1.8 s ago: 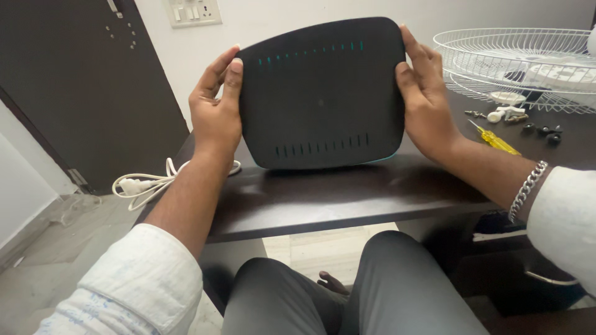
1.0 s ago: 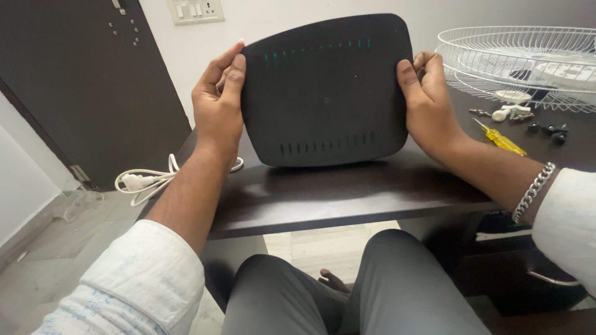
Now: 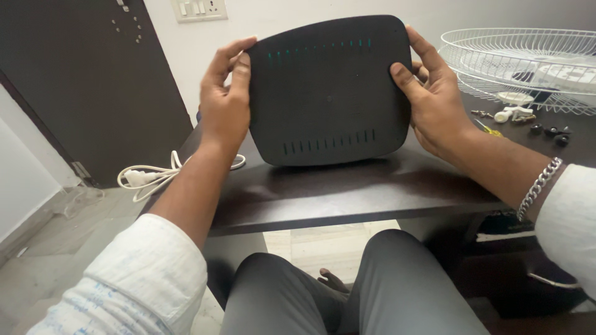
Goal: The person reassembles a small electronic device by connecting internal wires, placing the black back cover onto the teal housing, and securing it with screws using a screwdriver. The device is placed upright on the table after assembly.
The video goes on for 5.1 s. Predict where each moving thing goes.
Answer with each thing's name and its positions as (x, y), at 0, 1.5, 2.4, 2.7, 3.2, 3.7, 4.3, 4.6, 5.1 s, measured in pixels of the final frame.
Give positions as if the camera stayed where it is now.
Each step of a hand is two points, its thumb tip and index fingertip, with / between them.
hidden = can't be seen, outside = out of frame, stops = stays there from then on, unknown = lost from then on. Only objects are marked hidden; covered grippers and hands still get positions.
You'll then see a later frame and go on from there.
black-covered teal device: (330, 93) (321, 94) (326, 94) (332, 92) (333, 96) (337, 100) (335, 106) (335, 105) (318, 90)
black rubber foot with screw: (564, 131) (564, 131) (520, 66) (426, 62) (345, 92) (370, 67) (382, 64) (393, 49) (388, 26)
left hand: (246, 55)/(249, 33) (364, 36)/(313, 28) (369, 35)/(320, 18) (371, 38)/(325, 25) (372, 40)/(327, 30) (384, 48)/(331, 29) (384, 54)/(329, 36) (380, 54)/(327, 35) (355, 44)/(313, 24)
right hand: (394, 69)/(404, 28) (552, 119)/(546, 112) (527, 75)/(529, 65) (438, 72)/(435, 62) (361, 102)/(354, 84) (387, 79)/(386, 61) (401, 79)/(393, 57) (404, 63)/(407, 42) (397, 39)/(399, 26)

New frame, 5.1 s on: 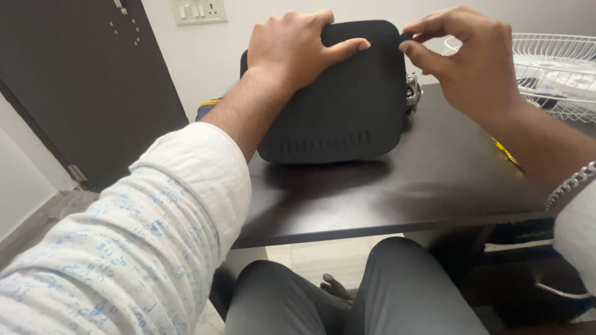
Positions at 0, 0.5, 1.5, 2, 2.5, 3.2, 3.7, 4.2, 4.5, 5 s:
black-covered teal device: (328, 95) (332, 99) (332, 109) (332, 111) (332, 117) (333, 117) (325, 116) (322, 116) (321, 114) (321, 111)
black rubber foot with screw: (406, 37) (422, 53) (402, 52) (397, 48) (396, 45) (399, 46) (398, 51) (393, 55) (395, 51) (394, 46)
left hand: (366, 51)/(324, 29) (371, 49)/(324, 36) (374, 59)/(354, 27) (372, 59)/(369, 33) (375, 63)/(368, 30) (375, 62)/(368, 31) (386, 69)/(392, 42) (395, 71)/(398, 47) (398, 67)/(396, 44) (397, 64)/(394, 40)
right hand: (410, 47)/(412, 34) (420, 64)/(426, 53) (406, 54)/(404, 50) (402, 50)/(400, 50) (402, 50)/(398, 49) (399, 49)/(393, 50) (402, 53)/(395, 49) (402, 55)/(419, 39) (407, 54)/(417, 43) (446, 101)/(466, 93)

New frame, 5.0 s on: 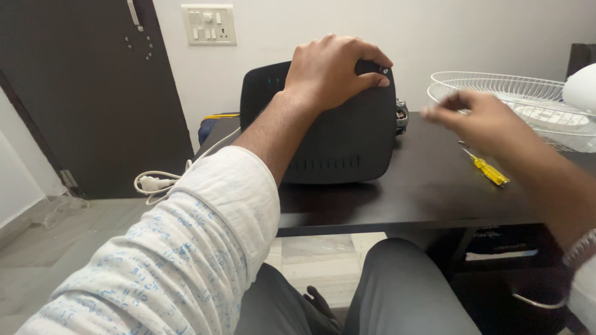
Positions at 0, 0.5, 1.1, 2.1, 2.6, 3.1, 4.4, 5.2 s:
yellow screwdriver: (488, 168) (478, 160) (453, 62) (433, 72) (425, 62) (425, 64) (419, 160) (462, 54)
right hand: (427, 120)/(444, 115) (483, 163)/(488, 156) (432, 72)/(438, 56) (415, 81)/(420, 62) (408, 75)/(426, 50) (424, 63)/(425, 47) (416, 140)/(410, 130) (448, 61)/(465, 41)

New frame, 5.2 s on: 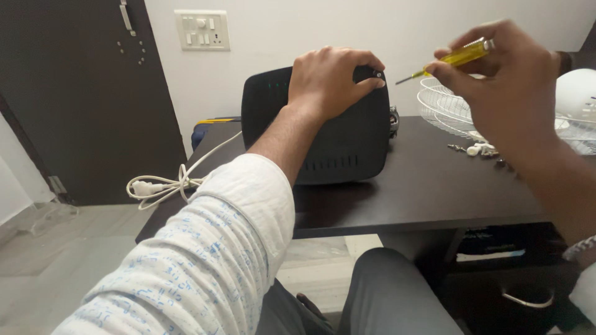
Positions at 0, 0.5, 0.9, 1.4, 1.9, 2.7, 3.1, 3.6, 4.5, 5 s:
yellow screwdriver: (452, 60) (423, 70) (426, 68) (412, 53) (399, 60) (399, 58) (402, 55) (395, 73) (394, 78) (395, 69)
right hand: (438, 66)/(454, 47) (404, 75)/(416, 59) (409, 73)/(422, 57) (410, 57)/(415, 13) (401, 66)/(400, 32) (398, 63)/(399, 36) (399, 60)/(402, 38) (396, 80)/(391, 62) (394, 86)/(396, 62) (396, 74)/(393, 45)

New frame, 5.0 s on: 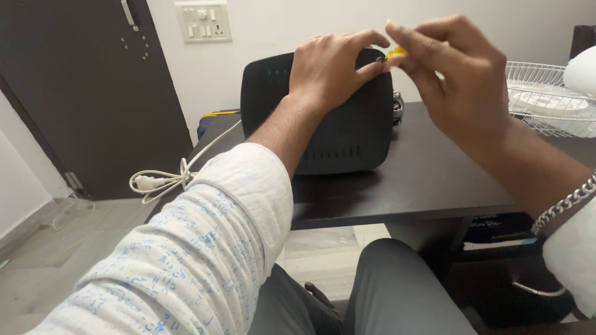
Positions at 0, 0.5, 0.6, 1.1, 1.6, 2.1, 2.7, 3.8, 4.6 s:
yellow screwdriver: (398, 53) (389, 55) (388, 65) (398, 54) (403, 54) (400, 62) (408, 41) (411, 49) (404, 60)
left hand: (390, 70)/(380, 48) (388, 67)/(376, 46) (387, 65)/(377, 46) (388, 68)/(374, 51) (392, 68)/(379, 55) stops
right hand: (400, 59)/(395, 27) (401, 57)/(382, 39) (391, 69)/(380, 52) (382, 63)/(395, 41) (412, 51)/(405, 36) (394, 68)/(401, 45) (402, 45)/(409, 32) (405, 54)/(409, 33) (394, 65)/(401, 53)

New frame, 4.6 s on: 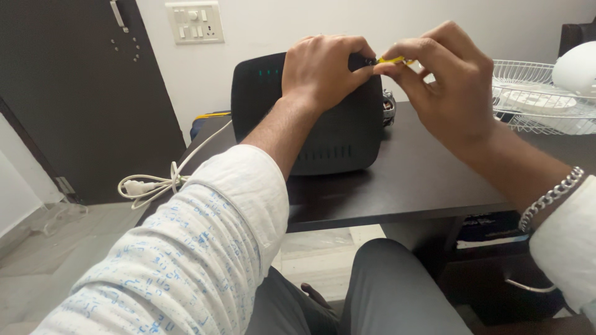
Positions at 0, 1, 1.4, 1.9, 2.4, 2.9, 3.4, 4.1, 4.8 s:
yellow screwdriver: (392, 61) (391, 54) (390, 41) (385, 53) (364, 90) (407, 63) (408, 61) (396, 64) (411, 41)
left hand: (379, 70)/(366, 57) (380, 67)/(370, 58) (379, 69)/(369, 55) (381, 67)/(369, 56) (373, 66)/(375, 48) (374, 66)/(366, 50) (376, 68)/(369, 53) (378, 68)/(370, 54) (380, 67)/(374, 58)
right hand: (383, 65)/(389, 54) (409, 57)/(391, 24) (383, 43)/(387, 23) (394, 51)/(381, 39) (364, 94)/(366, 76) (394, 71)/(406, 52) (398, 70)/(407, 49) (382, 73)/(390, 52) (418, 31)/(417, 46)

